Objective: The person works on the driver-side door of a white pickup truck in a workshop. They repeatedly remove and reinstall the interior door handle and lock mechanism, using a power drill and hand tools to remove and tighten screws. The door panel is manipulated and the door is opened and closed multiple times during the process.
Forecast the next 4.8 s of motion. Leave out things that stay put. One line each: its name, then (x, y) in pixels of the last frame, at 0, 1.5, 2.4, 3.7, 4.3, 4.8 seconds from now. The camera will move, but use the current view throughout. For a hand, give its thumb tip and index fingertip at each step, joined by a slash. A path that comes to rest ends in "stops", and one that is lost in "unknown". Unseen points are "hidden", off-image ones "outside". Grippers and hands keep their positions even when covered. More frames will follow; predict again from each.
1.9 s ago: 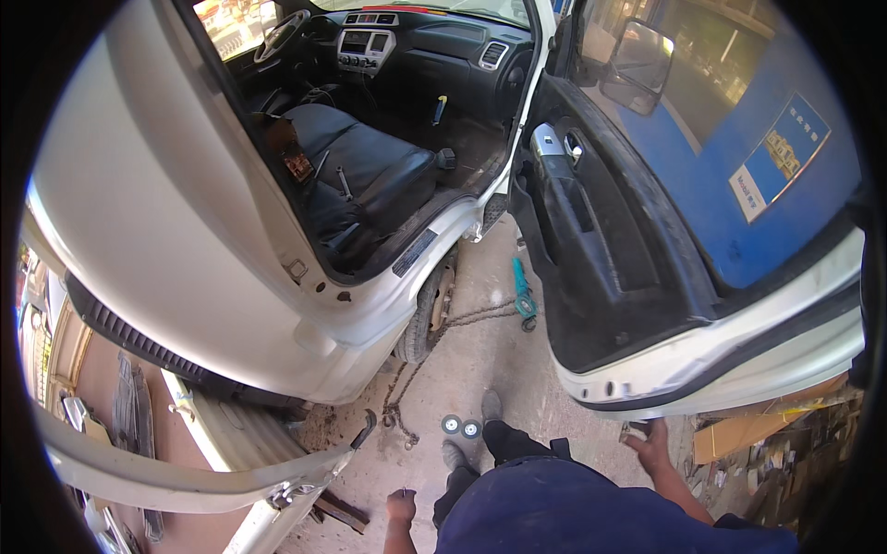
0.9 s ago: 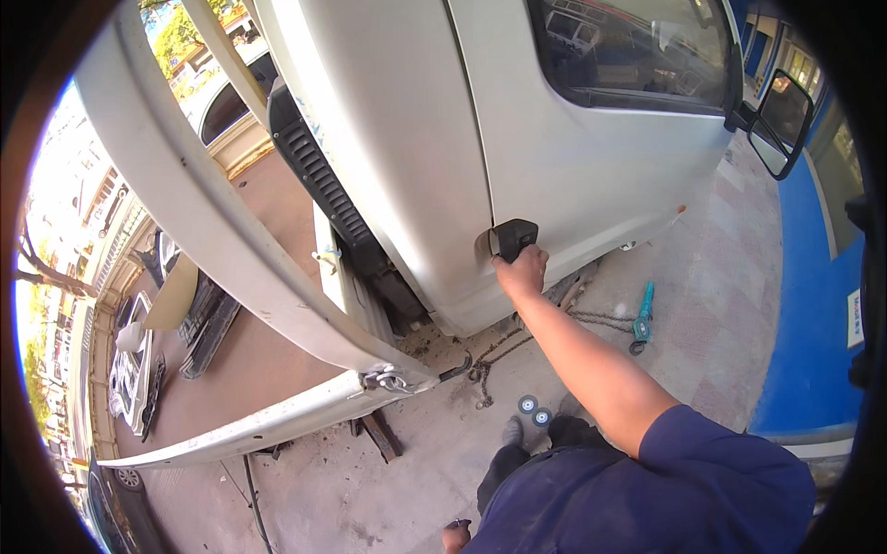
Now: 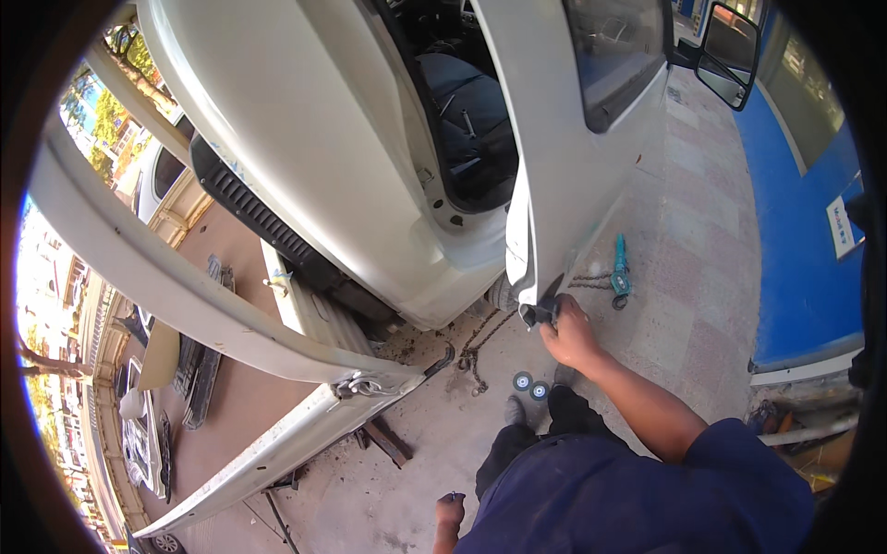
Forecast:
white truck door with dark inner panel: (589, 152) (710, 110) stops
teal cordless power drill: (554, 119) (554, 119) (554, 119) (597, 134) (601, 156) (607, 162)
silver ratchet wrench: (468, 125) (468, 125) (453, 136) (427, 147) (438, 125) (444, 130)
left hand: (461, 493)/(461, 500) (469, 152)/(469, 158) (454, 161)/(444, 160) (436, 169)/(427, 173) (437, 148)/(430, 143) (437, 153)/(434, 147)
right hand: (545, 324)/(554, 302) (662, 321)/(657, 323) (590, 165)/(591, 169) (590, 140)/(593, 141) (598, 162)/(599, 161) (606, 168)/(605, 165)

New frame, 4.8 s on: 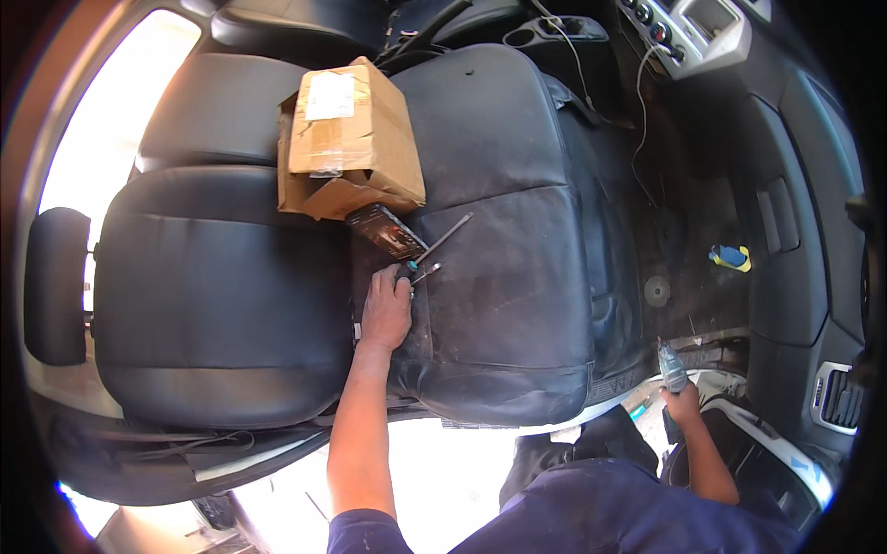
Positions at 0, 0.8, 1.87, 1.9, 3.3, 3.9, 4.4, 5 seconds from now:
teal cordless power drill: (674, 378) (646, 433) (462, 521) (463, 524) (441, 407) (457, 395) stops
silver ratchet wrench: (423, 274) (396, 444) hidden hidden hidden hidden hidden hidden
long screwdriver with black and teal handle: (432, 248) (417, 416) (398, 471) (398, 475) (392, 354) (386, 287) hidden hidden
small black plastic cap: (470, 72) (470, 72) (470, 72) (470, 72) (491, 71) (705, 478) outside outside
left hand: (407, 294)/(406, 285) (424, 449)/(427, 439) (410, 505)/(425, 478) (404, 509)/(426, 481) (382, 400)/(386, 367) (366, 328)/(390, 313) (413, 285)/(418, 275) (421, 272)/(426, 264)
right hand: (660, 392)/(667, 381) (616, 456)/(623, 434) (478, 505)/(460, 491) (477, 505)/(461, 493) (487, 74)/(485, 72) (698, 478)/(702, 473) outside outside

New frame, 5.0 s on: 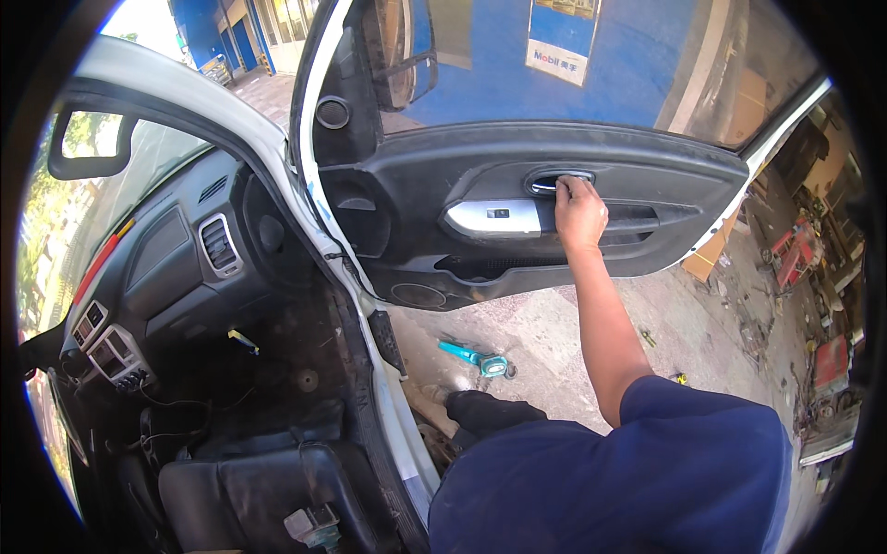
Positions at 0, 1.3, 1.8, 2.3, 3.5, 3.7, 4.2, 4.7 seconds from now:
small black plastic cap: (561, 183) (562, 219) (590, 213) (571, 182) (563, 176) (565, 176) (569, 175) (573, 175)
left hand: outside (371, 493)/(358, 480) (551, 235)/(550, 221) (538, 200)/(536, 192) (540, 175)/(553, 125) stops
right hand: (561, 182)/(563, 179) (557, 221)/(557, 215) (570, 229)/(566, 220) (557, 200)/(562, 192) (559, 195)/(560, 179) (559, 197)/(557, 180) (551, 205)/(557, 180) (550, 208)/(557, 180)

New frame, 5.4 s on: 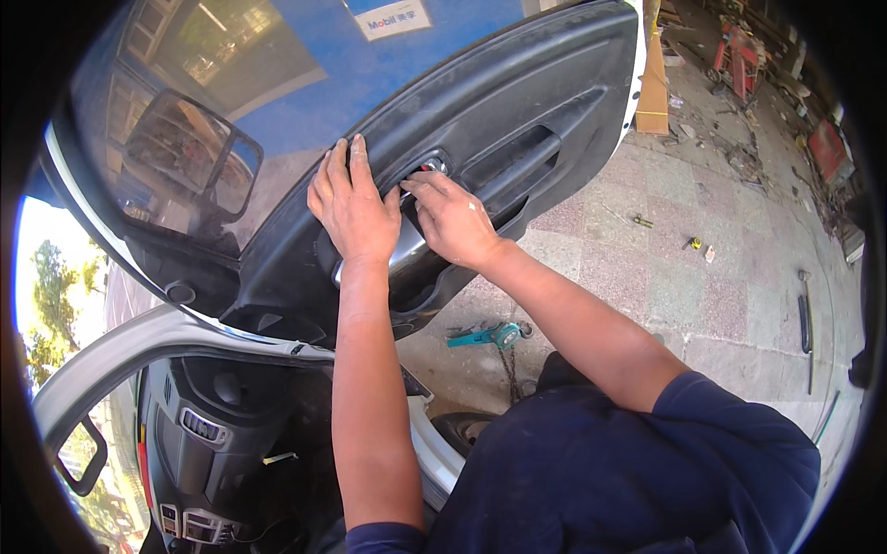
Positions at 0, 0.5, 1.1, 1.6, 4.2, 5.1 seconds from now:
small black plastic cap: (403, 186) (404, 187) (406, 190) (407, 198) hidden (444, 357)
left hand: (389, 189)/(358, 137) (391, 188)/(358, 136) (391, 193)/(369, 158) (400, 210)/(404, 197) (438, 522)/(404, 528) (436, 394)/(423, 378)
right hand: (422, 206)/(407, 183) (427, 207)/(410, 187) (433, 206)/(412, 190) (439, 219)/(413, 207) (524, 359)/(528, 357) (451, 355)/(453, 359)

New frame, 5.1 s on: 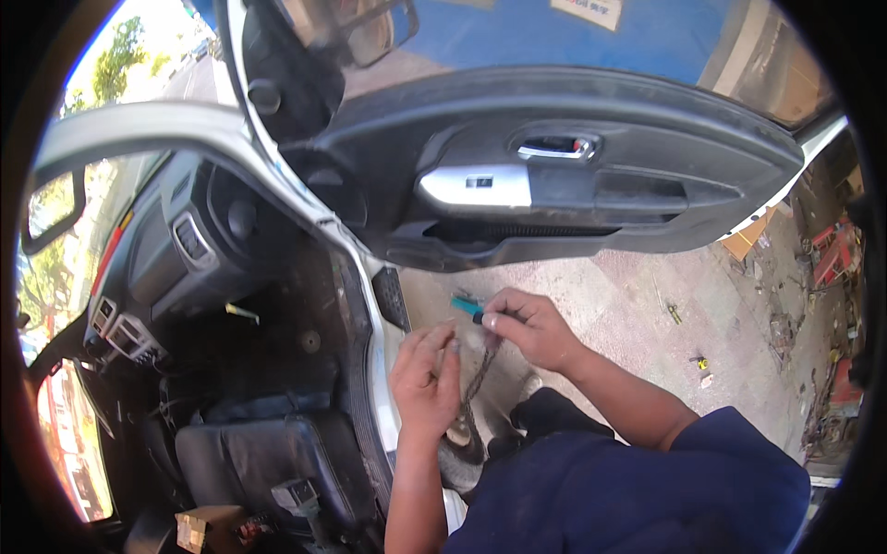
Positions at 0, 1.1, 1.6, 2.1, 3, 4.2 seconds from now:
small black plastic cap: (478, 317) (537, 151) (531, 149) (524, 149) stops
left hand: (450, 347)/(450, 325) (527, 157)/(530, 150) (520, 158)/(519, 148) (515, 156)/(508, 149) (521, 152)/(512, 150) (521, 169)/(524, 142)
right hand: (487, 320)/(483, 324) (544, 178)/(543, 158) (543, 172)/(543, 153) (543, 173)/(539, 155) (543, 175)/(540, 153) (530, 183)/(533, 149)

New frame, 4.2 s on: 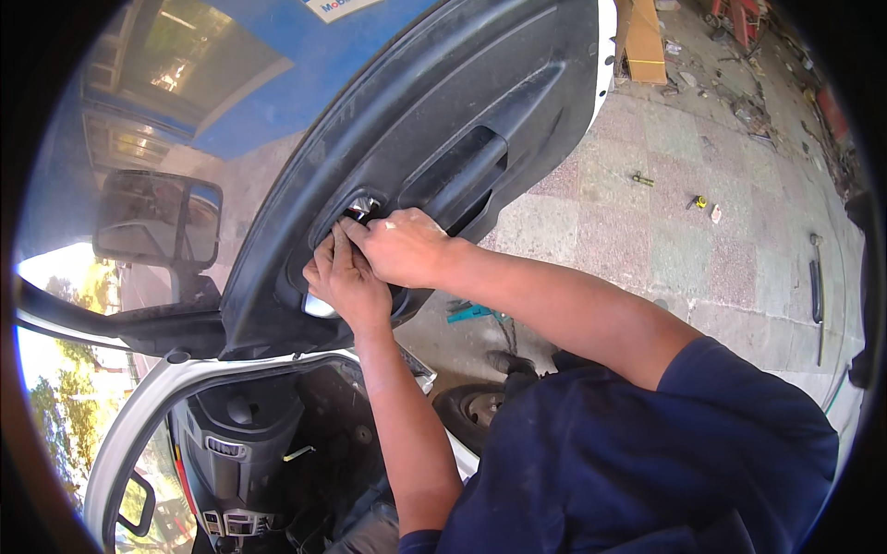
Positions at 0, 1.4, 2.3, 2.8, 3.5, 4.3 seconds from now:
left hand: (355, 245)/(339, 223) (327, 233)/(280, 197) (327, 256)/(276, 217) (449, 460)/(420, 465) outside outside
right hand: (367, 252)/(352, 220) (374, 258)/(354, 226) (386, 251)/(371, 244) (402, 232)/(390, 228) (401, 484)/(394, 485) (438, 538)/(430, 549)

